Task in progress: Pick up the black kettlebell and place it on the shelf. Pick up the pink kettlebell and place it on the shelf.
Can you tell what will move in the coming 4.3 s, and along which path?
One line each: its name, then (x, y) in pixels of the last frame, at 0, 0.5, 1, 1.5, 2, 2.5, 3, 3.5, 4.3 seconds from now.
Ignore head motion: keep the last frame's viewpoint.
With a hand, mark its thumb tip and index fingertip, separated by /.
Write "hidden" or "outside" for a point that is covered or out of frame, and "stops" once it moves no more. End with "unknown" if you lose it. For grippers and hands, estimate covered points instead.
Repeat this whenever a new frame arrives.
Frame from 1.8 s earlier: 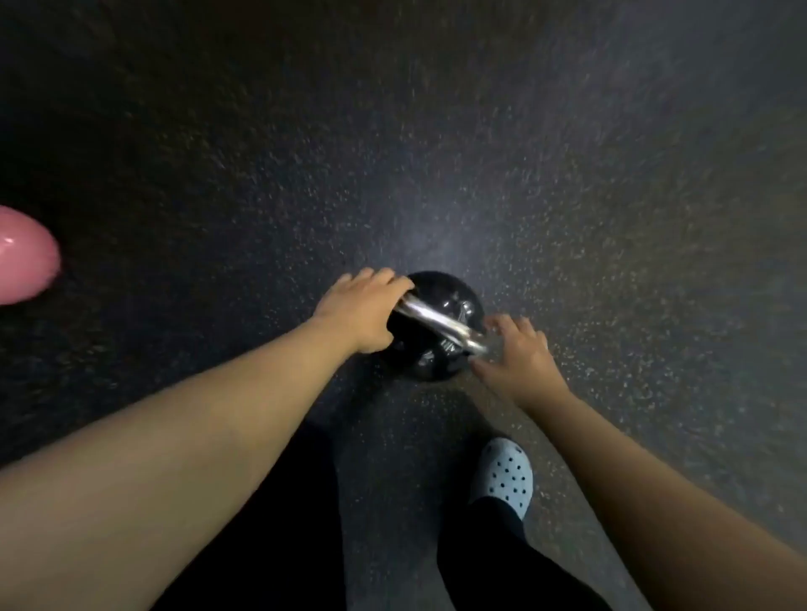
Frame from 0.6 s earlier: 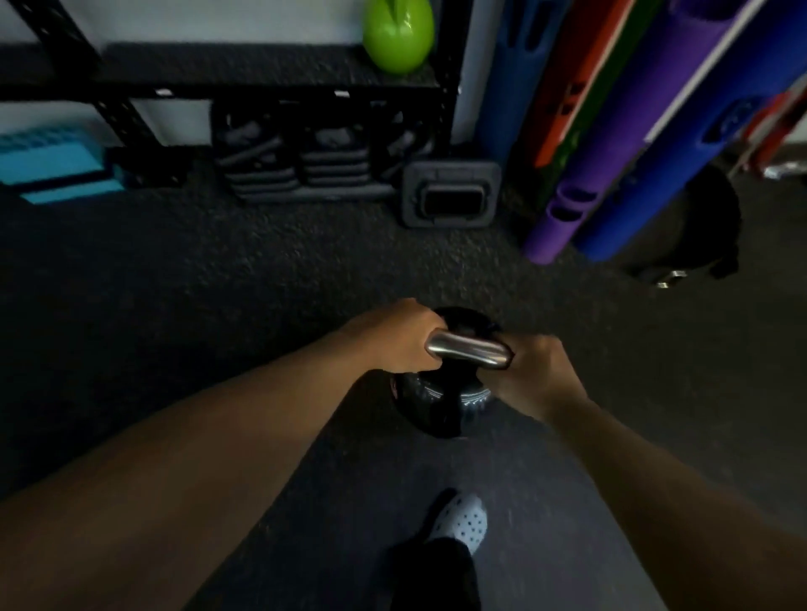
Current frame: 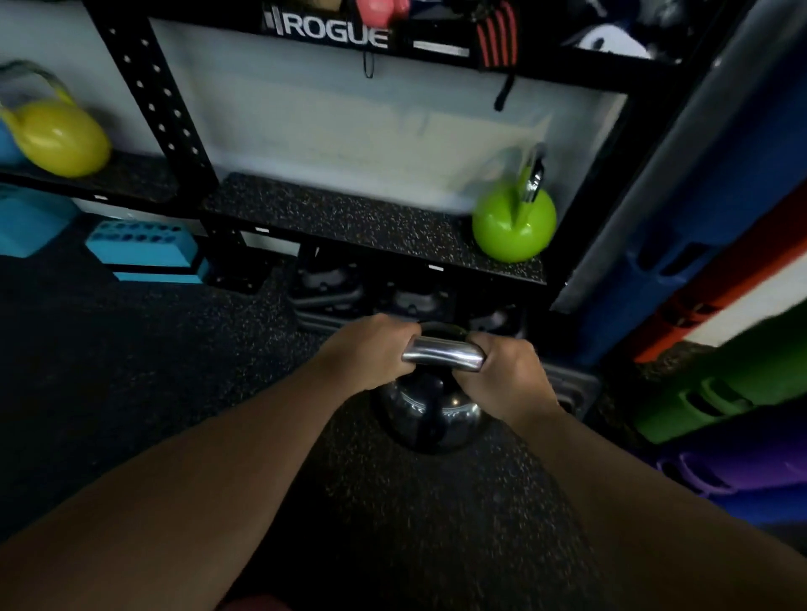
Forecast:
black kettlebell: (432, 393) (416, 266) (409, 210) (413, 211) (427, 196) stops
pink kettlebell: (255, 603) (255, 603) (255, 603) (255, 603) (255, 603) (255, 603) outside (253, 588) (250, 247)
left hand: (408, 359)/(405, 352) (400, 212)/(402, 199) (394, 159)/(400, 149) (402, 157)/(405, 136) (286, 226)/(283, 191) (82, 583)/(102, 536) outside (188, 587)/(195, 568) (222, 200)/(226, 187)
right hand: (461, 366)/(456, 362) (439, 213)/(438, 198) (428, 165)/(429, 158) (425, 159)/(433, 147) (324, 196)/(319, 174) (162, 486)/(159, 468) outside (228, 568)/(235, 561) (247, 206)/(250, 203)

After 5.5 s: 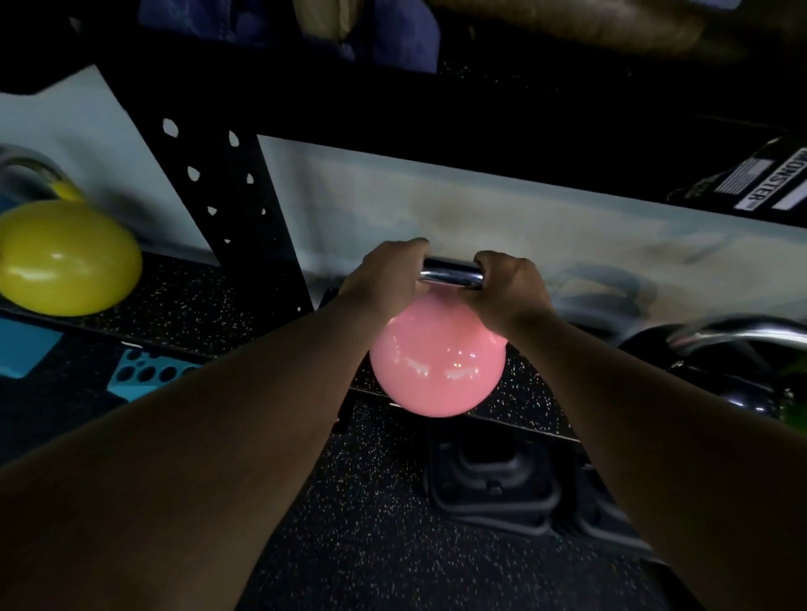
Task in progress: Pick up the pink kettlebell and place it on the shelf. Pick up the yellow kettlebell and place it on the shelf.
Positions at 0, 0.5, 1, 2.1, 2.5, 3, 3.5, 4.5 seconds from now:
yellow kettlebell: hidden hidden hidden outside outside outside outside (175, 300)
left hand: (418, 285)/(422, 263) (237, 385)/(235, 331) outside outside outside outside outside (115, 236)/(98, 219)
right hand: (470, 288)/(471, 280) (293, 345)/(278, 299) outside outside outside outside outside (156, 233)/(163, 230)

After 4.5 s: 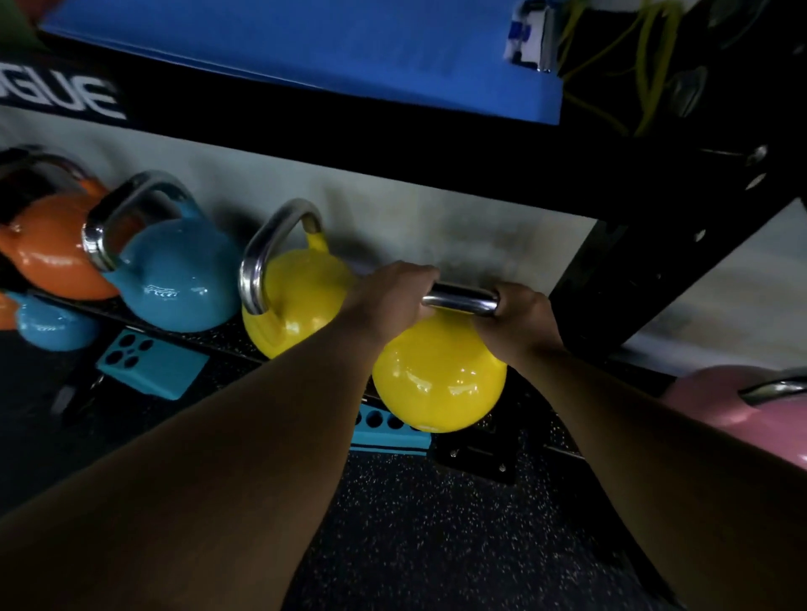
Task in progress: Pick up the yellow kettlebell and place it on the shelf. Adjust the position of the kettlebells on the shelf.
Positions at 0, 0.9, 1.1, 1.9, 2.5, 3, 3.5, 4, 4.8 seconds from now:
left hand: (430, 309)/(425, 294) (418, 300)/(429, 273) (436, 324)/(469, 275) outside outside outside outside outside outside
right hand: (483, 311)/(479, 304) (473, 329)/(477, 293) (501, 365)/(503, 302) outside outside outside outside outside outside

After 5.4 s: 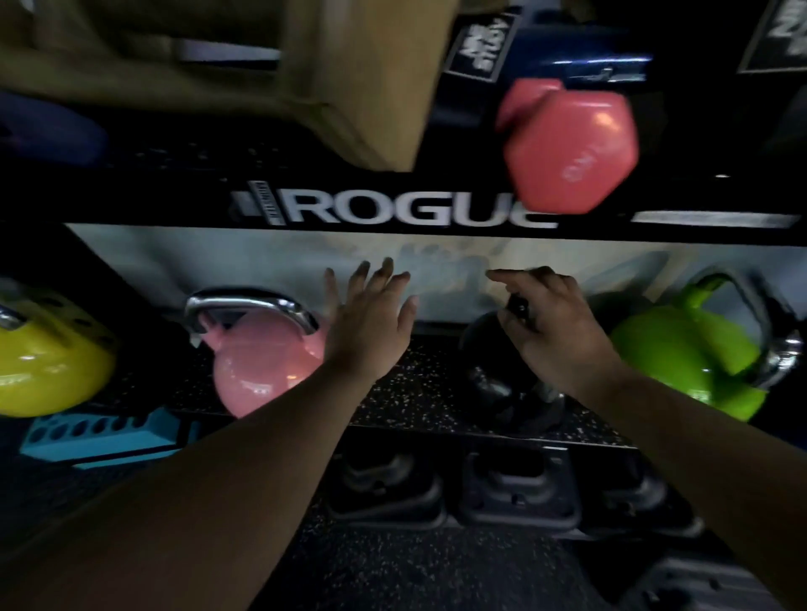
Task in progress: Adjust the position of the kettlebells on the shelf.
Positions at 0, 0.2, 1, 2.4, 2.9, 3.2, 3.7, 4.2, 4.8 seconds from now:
yellow kettlebell: (45, 358) (45, 358) (45, 358) (45, 358) (45, 358) (45, 358) (45, 358) (58, 357) (66, 361)
left hand: (414, 296)/(406, 272) (312, 289)/(298, 268) (213, 276)/(220, 269) (218, 255)/(245, 252) (213, 254)/(242, 262) (153, 318)/(173, 316) (23, 317)/(44, 319) outside outside
right hand: (506, 316)/(492, 273) (380, 307)/(373, 274) (225, 299)/(237, 318) (215, 287)/(231, 269) (214, 287)/(228, 272) (235, 316)/(246, 309) (72, 321)/(72, 320) outside outside

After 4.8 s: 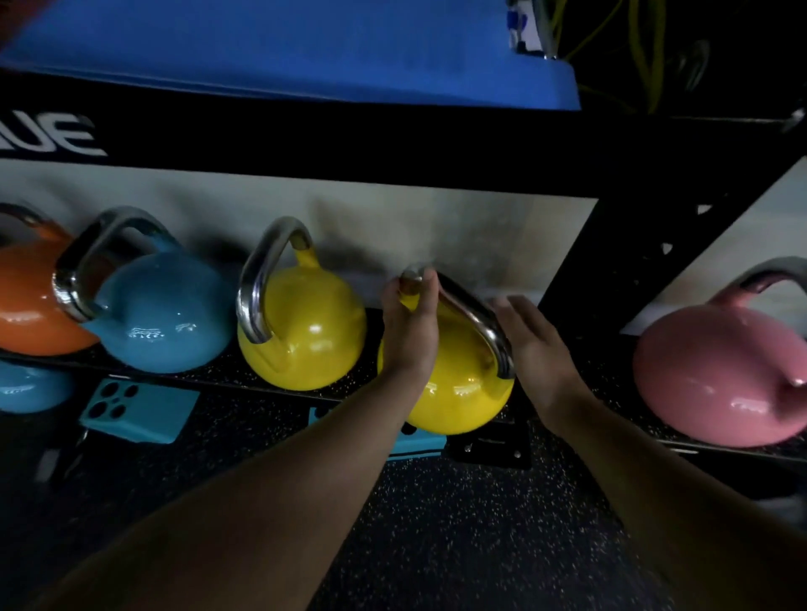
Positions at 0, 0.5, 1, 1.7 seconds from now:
left hand: (431, 270)/(417, 270) (447, 241)/(460, 252) (443, 242)/(456, 249) (444, 243)/(458, 255)
right hand: (499, 298)/(479, 304) (479, 291)/(470, 267) (465, 290)/(463, 266) (464, 288)/(462, 263)

